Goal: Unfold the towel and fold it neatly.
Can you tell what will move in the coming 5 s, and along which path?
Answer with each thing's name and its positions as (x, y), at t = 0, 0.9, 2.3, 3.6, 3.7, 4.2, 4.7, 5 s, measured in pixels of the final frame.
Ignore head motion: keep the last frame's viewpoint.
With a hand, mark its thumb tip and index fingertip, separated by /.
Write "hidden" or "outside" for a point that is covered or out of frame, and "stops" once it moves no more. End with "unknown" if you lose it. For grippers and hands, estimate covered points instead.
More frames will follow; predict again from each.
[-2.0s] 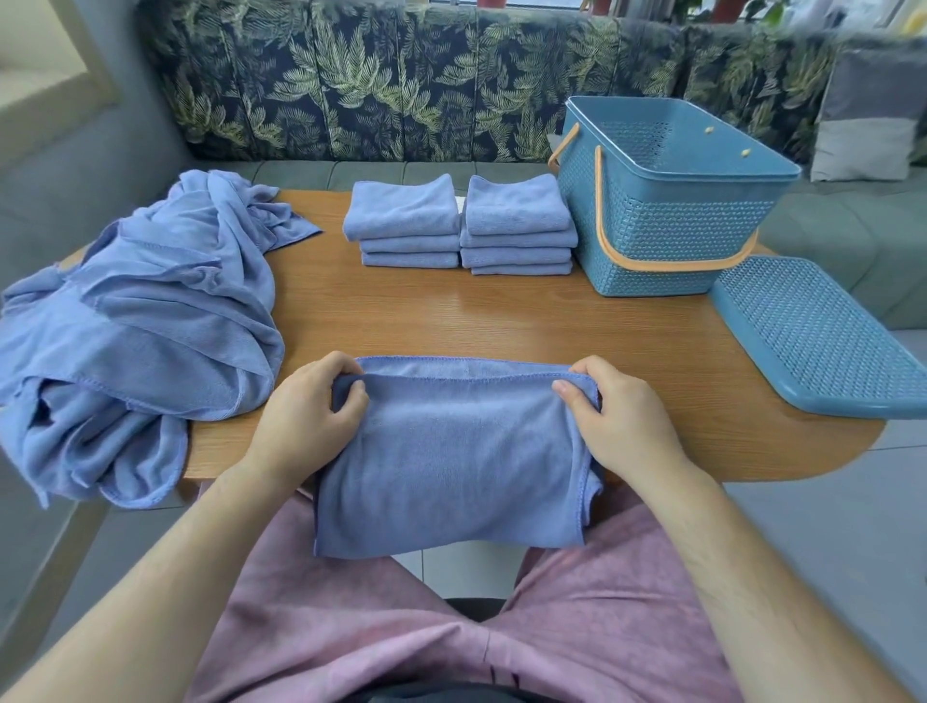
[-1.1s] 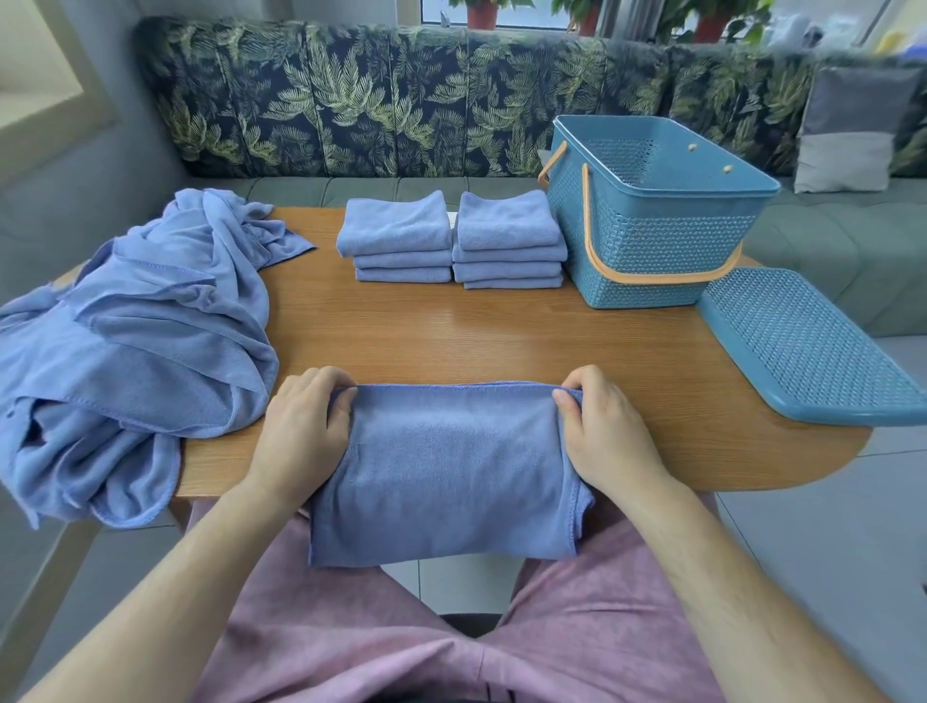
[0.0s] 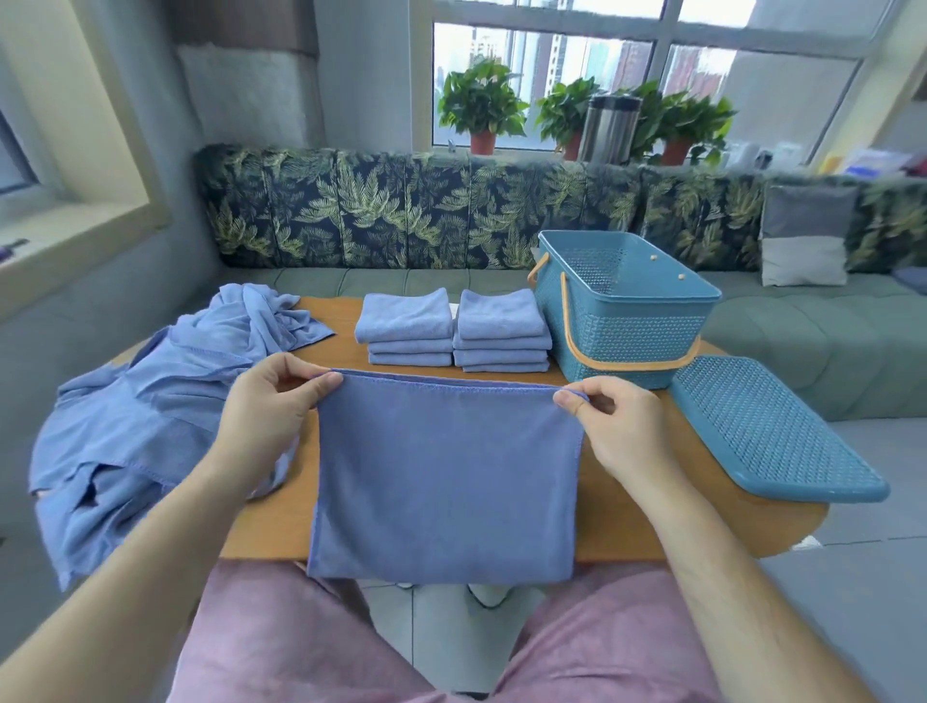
blue towel: (448, 478) (448, 369) (457, 490) (453, 461) (450, 464) (453, 470) (456, 484) (454, 484)
left hand: (337, 375)/(325, 382) (278, 131)/(272, 144) (346, 438)/(336, 448) (445, 454)/(443, 426) (431, 453)/(424, 424) (431, 447)/(443, 423) (433, 452)/(417, 457) (436, 465)/(432, 455)
right hand: (558, 394)/(561, 399) (647, 170)/(644, 177) (578, 455)/(574, 459) (463, 450)/(468, 422) (474, 450)/(480, 422) (479, 448)/(483, 435) (470, 448)/(471, 447) (455, 463)/(462, 452)

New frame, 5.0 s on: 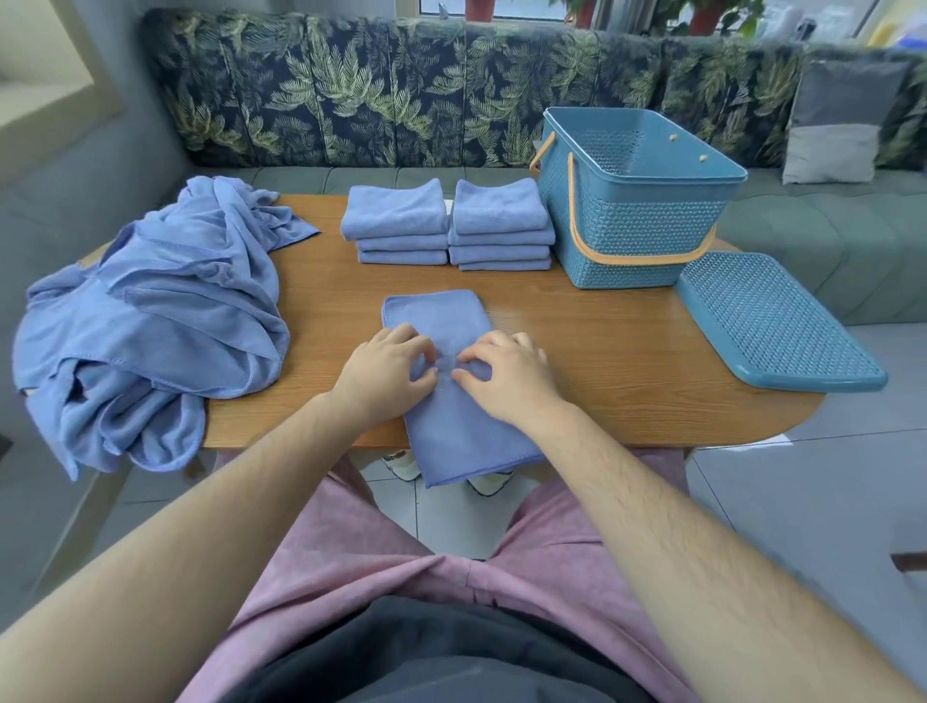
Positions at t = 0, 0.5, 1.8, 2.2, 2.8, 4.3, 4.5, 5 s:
blue towel: (452, 390) (449, 368) (450, 382) (450, 389) (457, 386) (434, 315) (415, 224) (395, 194)
left hand: (434, 371)/(429, 362) (434, 423)/(436, 411) (399, 392)/(412, 371) (400, 382)/(413, 362) (415, 379)/(412, 358) (399, 334)/(401, 299) (386, 234)/(383, 207) (365, 208)/(362, 224)
right hand: (453, 369)/(459, 359) (464, 439)/(469, 411) (500, 408)/(503, 398) (508, 399)/(496, 380) (502, 387)/(504, 365) (474, 334)/(476, 300) (455, 240)/(457, 213) (418, 204)/(422, 194)

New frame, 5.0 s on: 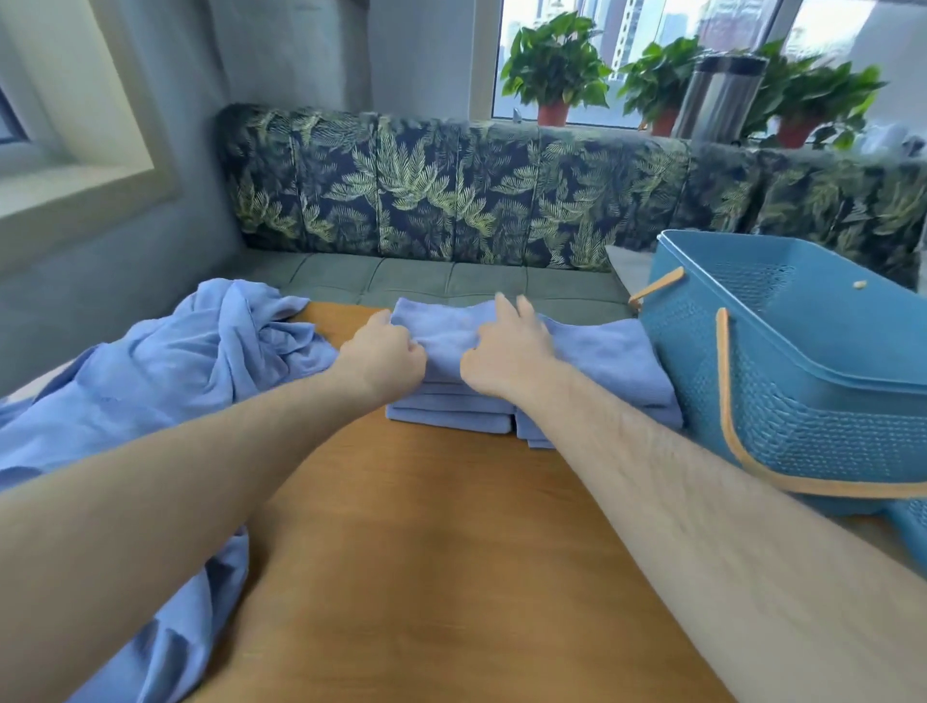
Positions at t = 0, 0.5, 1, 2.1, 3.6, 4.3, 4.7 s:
blue towel: (446, 336) (449, 339) (448, 358) stops
blue towel with Yoga Fitness logo: hidden hidden hidden (90, 518) (483, 613) (490, 567) (508, 465)
left hand: (404, 348)/(397, 369) (436, 341)/(435, 322) (351, 349)/(359, 348) (82, 411)/(108, 414) (452, 573)/(416, 574) (364, 344)/(340, 323) (182, 99)/(152, 81)
right hand: (477, 349)/(482, 331) (455, 344)/(461, 321) (362, 340)/(359, 312) (149, 411)/(128, 409) (647, 624)/(678, 683) (776, 492)/(716, 433) (889, 224)/(837, 185)

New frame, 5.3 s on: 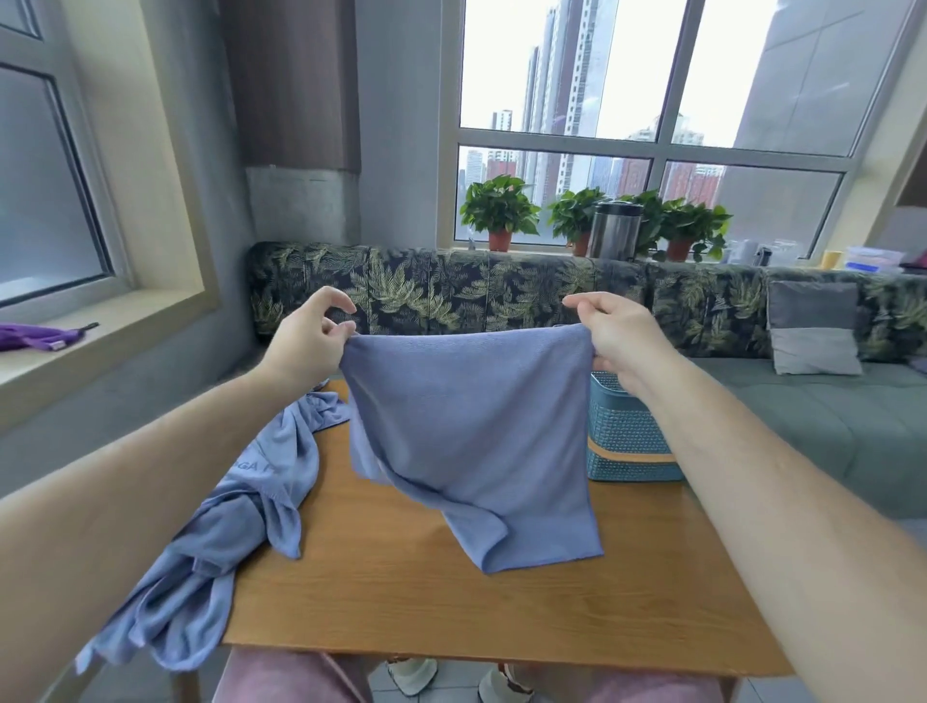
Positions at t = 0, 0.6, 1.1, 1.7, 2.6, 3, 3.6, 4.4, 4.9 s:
blue towel with Yoga Fitness logo: (475, 428) (497, 418) (466, 472) (457, 347) (449, 524) (453, 534) (465, 577) (465, 573) (463, 567)
left hand: (349, 327)/(352, 316) (349, 288)/(352, 278) (369, 298)/(366, 286) (374, 280)/(366, 279) (372, 574)/(373, 572) (440, 593)/(438, 563) (429, 500)/(424, 493) (427, 496)/(432, 488) (419, 494)/(420, 483)
right hand: (585, 304)/(561, 302) (608, 322)/(596, 290) (601, 327)/(594, 313) (571, 304)/(568, 304) (537, 592)/(538, 586) (518, 607)/(509, 574) (493, 485)/(498, 483) (509, 470)/(507, 462) (491, 497)/(494, 483)

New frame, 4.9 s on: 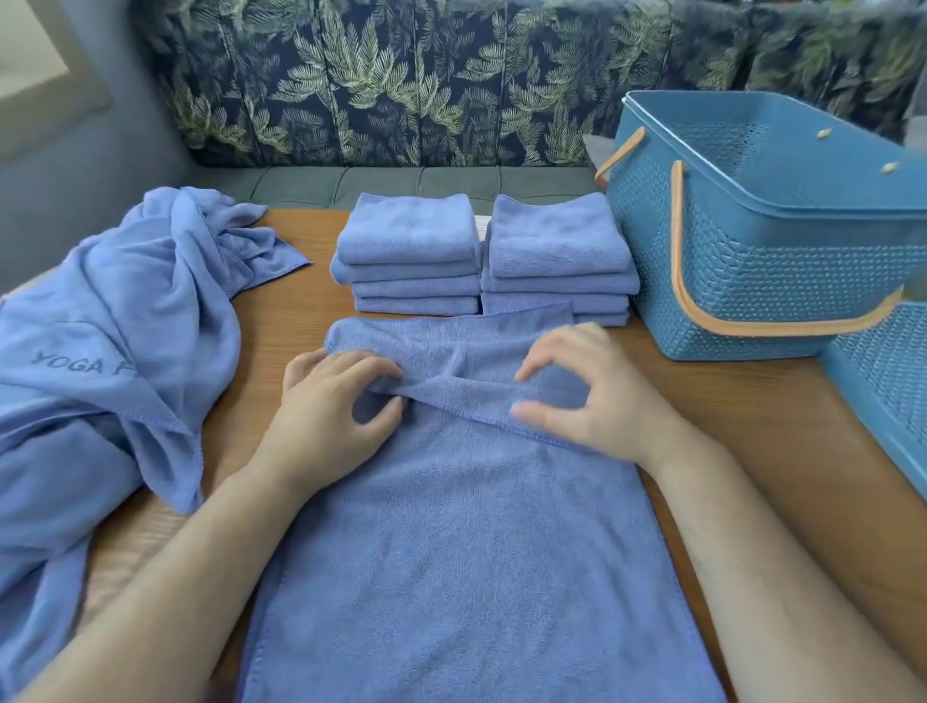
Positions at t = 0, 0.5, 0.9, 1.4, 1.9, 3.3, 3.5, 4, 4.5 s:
blue towel with Yoga Fitness logo: (471, 515) (470, 516) (470, 513) (469, 528) (465, 520) (463, 513) (459, 513) (469, 363) (490, 255)
left hand: (397, 399)/(399, 379) (356, 359)/(356, 361) (352, 356)/(353, 361) (358, 362)/(356, 362) (361, 359)/(349, 365) (338, 338)/(335, 330) (327, 335)/(328, 346) (250, 85)/(256, 106) (209, 180)/(217, 205)
right hand: (516, 408)/(522, 382) (557, 375)/(556, 373) (559, 359)/(559, 358) (566, 368)/(573, 366) (569, 372)/(574, 369) (579, 353)/(573, 339) (584, 358)/(574, 355) (702, 114)/(684, 108) (808, 236)/(775, 216)

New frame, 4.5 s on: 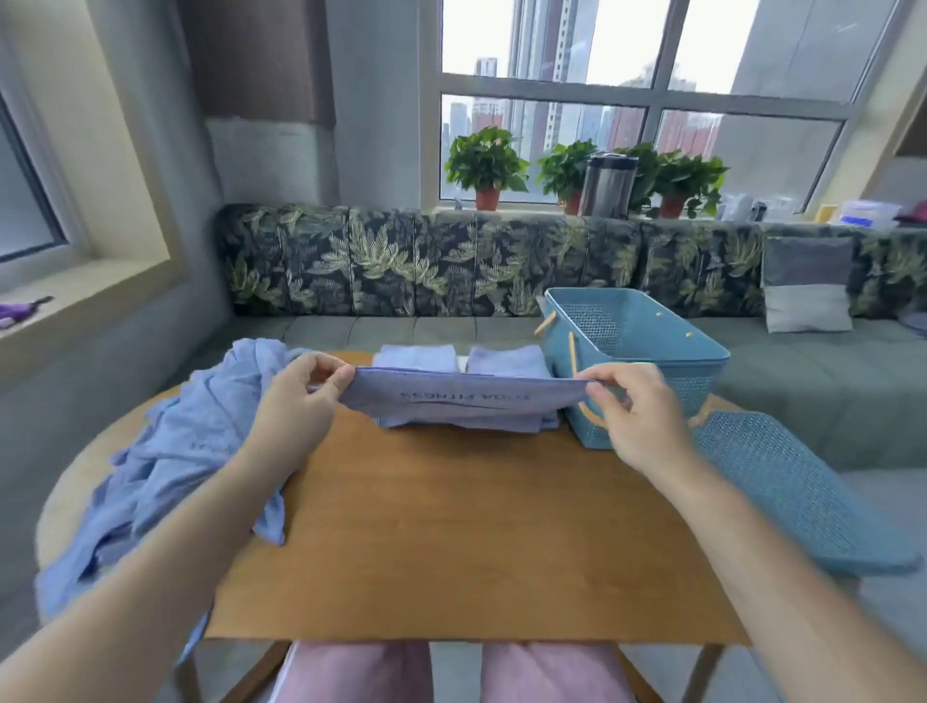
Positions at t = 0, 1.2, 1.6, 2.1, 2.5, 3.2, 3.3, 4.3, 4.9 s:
blue towel with Yoga Fitness logo: (463, 399) (467, 526) (467, 526) (464, 524) (458, 523) (465, 546) (464, 546) (466, 564) (465, 522)
left hand: (347, 369)/(350, 379) (385, 461)/(380, 469) (396, 464)/(383, 464) (456, 502)/(451, 472) (420, 493)/(404, 464) (446, 533)/(440, 520) (450, 539)/(447, 524) (411, 590)/(424, 561) (435, 498)/(434, 481)
right hand: (594, 390)/(579, 382) (555, 480)/(551, 478) (551, 479)/(556, 471) (482, 509)/(499, 478) (503, 509)/(523, 482) (486, 525)/(484, 511) (473, 540)/(475, 519) (520, 599)/(520, 543) (502, 504)/(500, 490)

